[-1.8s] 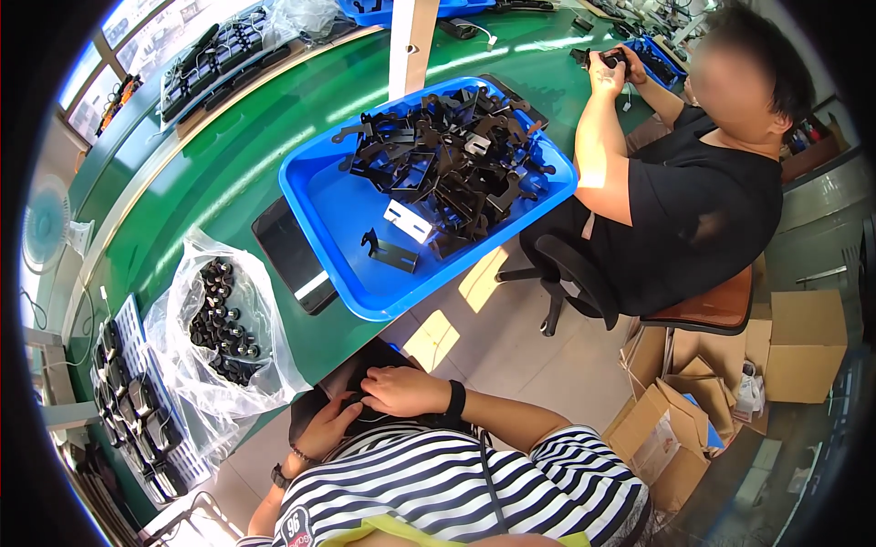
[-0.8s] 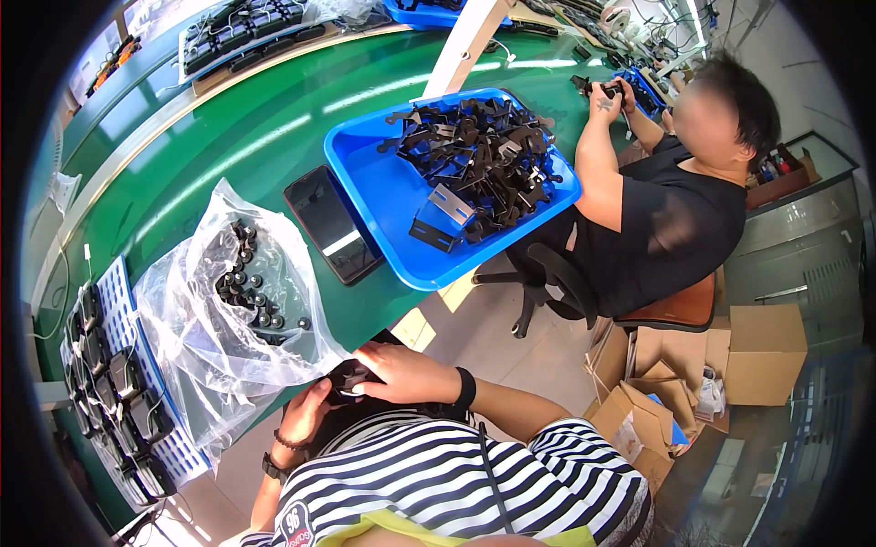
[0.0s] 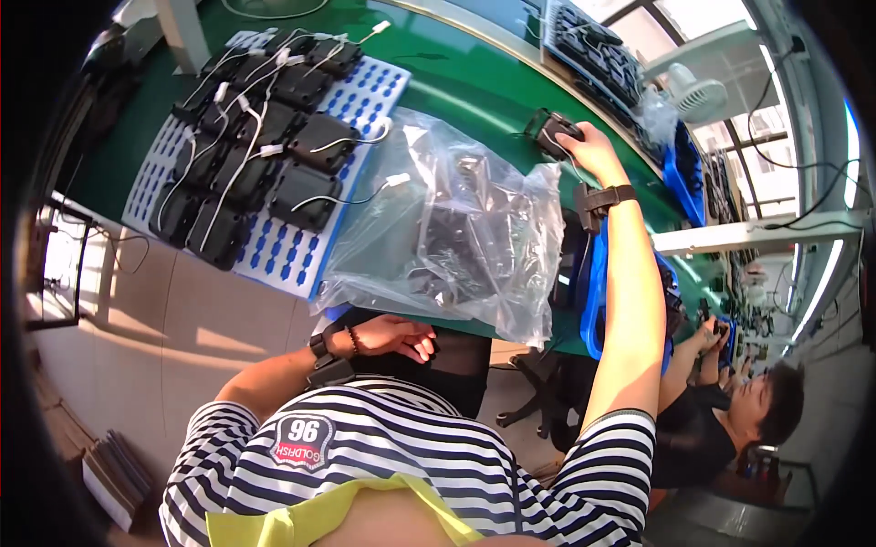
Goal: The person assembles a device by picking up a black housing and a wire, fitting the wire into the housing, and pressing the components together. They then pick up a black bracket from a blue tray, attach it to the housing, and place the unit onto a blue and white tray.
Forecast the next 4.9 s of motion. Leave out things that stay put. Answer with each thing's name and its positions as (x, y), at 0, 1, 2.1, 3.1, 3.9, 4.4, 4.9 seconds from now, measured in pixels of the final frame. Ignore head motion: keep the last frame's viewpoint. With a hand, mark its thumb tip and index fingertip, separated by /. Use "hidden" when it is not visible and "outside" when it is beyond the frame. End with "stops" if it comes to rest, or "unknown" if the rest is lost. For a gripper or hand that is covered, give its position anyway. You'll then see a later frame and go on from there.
black housing with white wire: (323, 142) (324, 139) (460, 374) (436, 363) (429, 351) stops
black metal bracket: hidden hidden hidden hidden hidden (644, 306) (655, 327)
left hand: (418, 326)/(431, 336) (415, 323)/(428, 334) (449, 342)/(468, 359) (442, 375)/(448, 359) (411, 336)/(424, 333) (411, 345)/(417, 335) (415, 339)/(426, 334)
right hand: (556, 133)/(570, 132) (326, 163)/(336, 115) (468, 399)/(470, 349) (445, 360)/(446, 354) (651, 302)/(656, 300) (634, 294)/(641, 294) (650, 315)/(660, 319)

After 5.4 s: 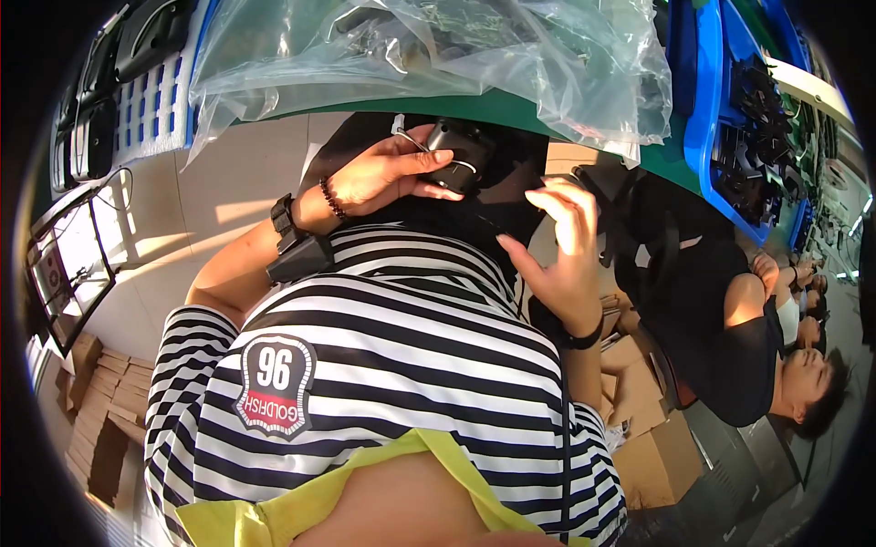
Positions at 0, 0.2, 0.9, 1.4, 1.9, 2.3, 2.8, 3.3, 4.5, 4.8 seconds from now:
black housing with white wire: (458, 155) (460, 154) (439, 158) (434, 166) (431, 176) (424, 176) (429, 174) (427, 178) (437, 172) (437, 176)
black metal bracket: (504, 213) (490, 204) (454, 193) (448, 198) (451, 200) (447, 195) (449, 193) (449, 197) hidden hidden
black thumb screw: hidden hidden hidden hidden hidden hidden hidden outside (458, 181) (458, 188)
left hand: (445, 153)/(466, 131) (445, 154)/(465, 129) (450, 151)/(459, 136) (439, 155)/(455, 146) (432, 170)/(450, 155) (426, 168)/(444, 153) (430, 162)/(448, 151) (428, 168)/(444, 156) (452, 197)/(462, 170) (450, 202)/(464, 173)
right hand: (512, 242)/(538, 202) (485, 216)/(517, 158) (453, 208)/(464, 145) (447, 230)/(456, 145) (720, 21)/(727, 6) outside outside outside (473, 186)/(468, 172) (469, 192)/(465, 177)

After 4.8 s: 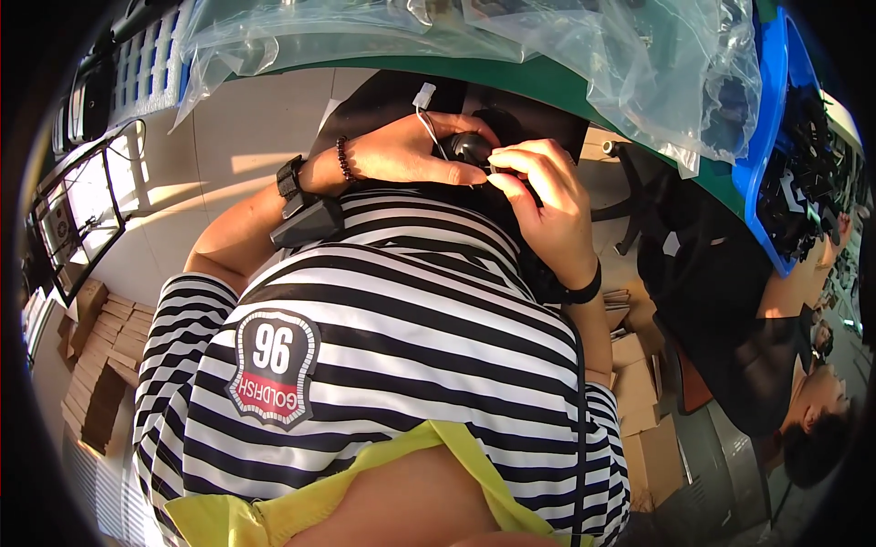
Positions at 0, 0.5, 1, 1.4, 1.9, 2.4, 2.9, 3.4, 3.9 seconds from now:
black housing with white wire: (468, 150) (462, 158) (458, 162) (455, 141) (446, 137) (446, 141) (447, 139) stops
left hand: (479, 181)/(497, 150) (472, 193)/(496, 156) (465, 209)/(487, 155) (467, 185)/(485, 137) (462, 175)/(469, 134) (463, 181)/(472, 138) stops
right hand: (502, 173)/(500, 156) (492, 178)/(495, 162) (474, 172)/(498, 168) (473, 141)/(500, 142) (472, 163)/(490, 155) (471, 165)/(491, 159) (473, 159)/(499, 155) (475, 147)/(496, 137) (476, 159)/(490, 137)

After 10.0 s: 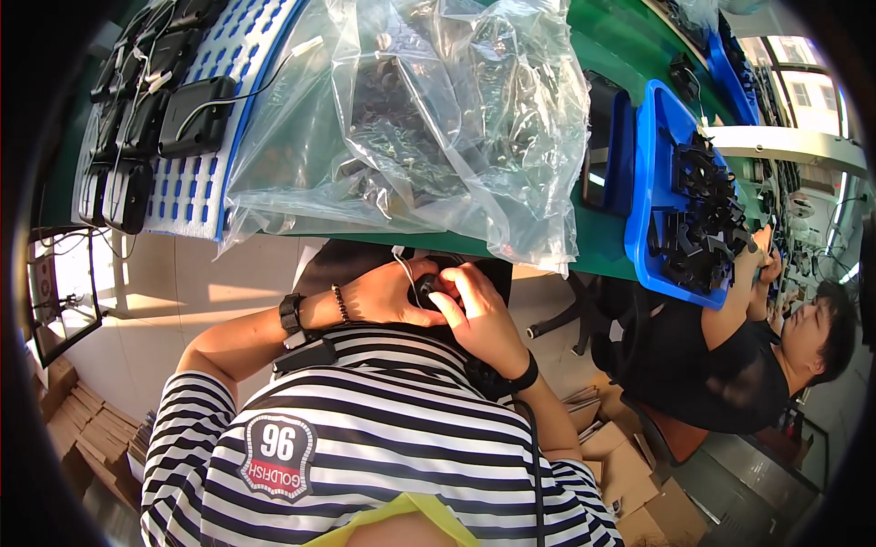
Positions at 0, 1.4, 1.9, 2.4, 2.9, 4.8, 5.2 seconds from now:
black housing with white wire: (428, 290) (429, 290) (426, 293) (427, 291) (428, 294) (456, 279) (434, 277)
left hand: (437, 324)/(439, 281) (441, 326)/(441, 289) (438, 327)/(439, 286) (438, 326)/(438, 288) (438, 326)/(436, 287) (447, 289)/(467, 259) (428, 284)/(442, 266)
right hand: (438, 296)/(444, 277) (440, 305)/(443, 282) (441, 302)/(445, 282) (439, 303)/(443, 280) (439, 301)/(443, 280) (453, 302)/(484, 260) (534, 310)/(535, 299)

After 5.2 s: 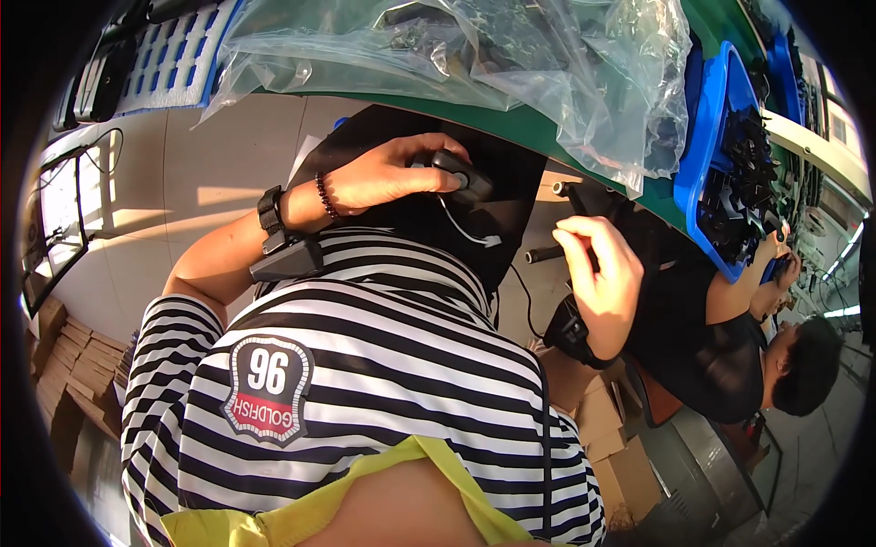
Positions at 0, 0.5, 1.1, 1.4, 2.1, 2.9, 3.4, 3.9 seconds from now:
black housing with white wire: (458, 178) (445, 191) (448, 191) (453, 191) (460, 197) (455, 195) (463, 198) (466, 199)
black thumb screw: hidden hidden hidden (662, 91) (488, 217) (474, 204) (483, 210) (485, 214)
left hand: (452, 185)/(469, 168) (440, 197)/(454, 183) (443, 195)/(455, 181) (449, 196)/(458, 182) (459, 208)/(468, 192) (458, 205)/(462, 191) (463, 212)/(465, 193) (471, 211)/(471, 192)
right hand: (570, 236)/(574, 223) (615, 57)/(627, 24) (610, 69)/(621, 44) (646, 87)/(662, 64) (495, 228)/(493, 206) (475, 216)/(479, 197) (479, 223)/(489, 202) (477, 226)/(495, 207)

